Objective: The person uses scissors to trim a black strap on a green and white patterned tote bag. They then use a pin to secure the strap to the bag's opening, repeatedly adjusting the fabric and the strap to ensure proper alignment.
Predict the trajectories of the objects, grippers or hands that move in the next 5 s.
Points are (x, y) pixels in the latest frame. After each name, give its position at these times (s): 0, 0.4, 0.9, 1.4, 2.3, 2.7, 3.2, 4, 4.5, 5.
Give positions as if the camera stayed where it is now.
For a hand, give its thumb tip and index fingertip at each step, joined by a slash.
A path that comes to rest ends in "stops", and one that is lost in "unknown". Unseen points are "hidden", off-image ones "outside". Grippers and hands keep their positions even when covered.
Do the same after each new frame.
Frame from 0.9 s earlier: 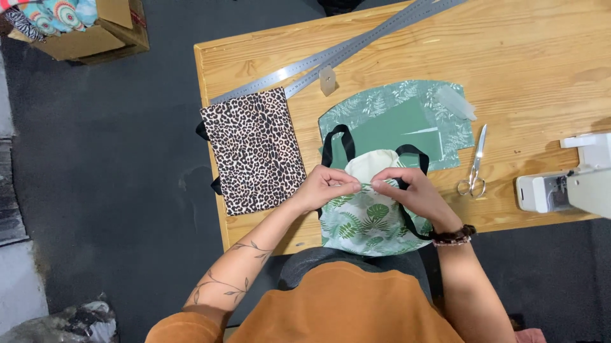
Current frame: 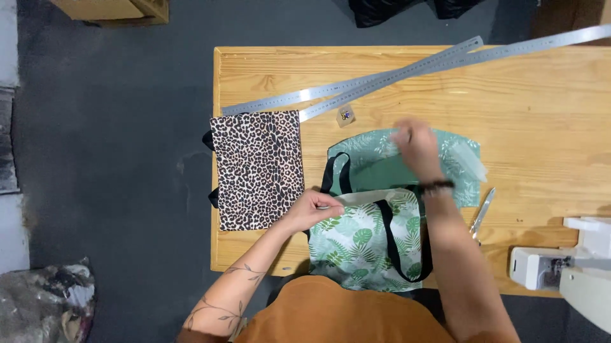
green and white leaf-print tote bag with black straps: (368, 238) (362, 235) (359, 246) (361, 251) (364, 253) stops
left hand: (345, 212)/(347, 208) (339, 217)/(341, 213) (339, 223)/(340, 219) (336, 226)/(339, 223) (338, 229)/(341, 225) (339, 232)/(338, 227) (338, 233)/(338, 230) (346, 235)/(345, 232) (339, 236)/(342, 230) (345, 233)/(350, 234)
right hand: (392, 136)/(398, 134) (403, 117)/(400, 114) (350, 220)/(345, 218) (347, 227)/(347, 225) (349, 225)/(353, 227) (347, 230)/(350, 228) (350, 230)/(352, 230) (353, 232)/(357, 231) (355, 229)/(356, 228) (360, 233)/(360, 235)

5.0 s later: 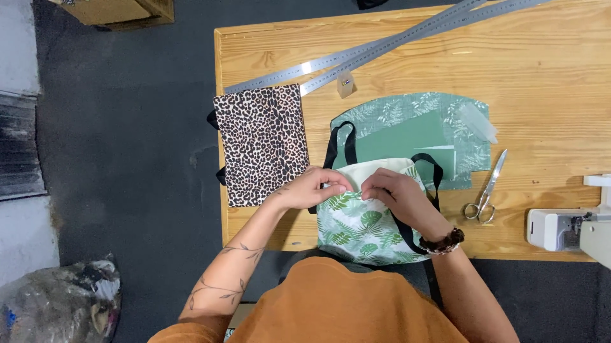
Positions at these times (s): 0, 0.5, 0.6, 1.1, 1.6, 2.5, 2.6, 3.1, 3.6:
green and white leaf-print tote bag with black straps: (370, 212) (372, 213) (373, 213) (369, 215) (370, 220) (377, 231) (378, 232) (380, 231) (366, 236)
left hand: (347, 191)/(353, 193) (355, 200)/(357, 203) (353, 200)/(357, 201) (341, 199)/(351, 196) (352, 214)/(354, 206) (354, 195)/(355, 200) (355, 189)/(356, 194) (286, 170)/(290, 188) (315, 198)/(316, 187)
right hand: (362, 190)/(363, 193) (355, 208)/(363, 203) (357, 212)/(367, 197) (361, 200)/(358, 194) (361, 203)/(358, 202) (375, 213)/(380, 211) (379, 213)/(383, 211) (425, 201)/(421, 190) (365, 198)/(367, 181)

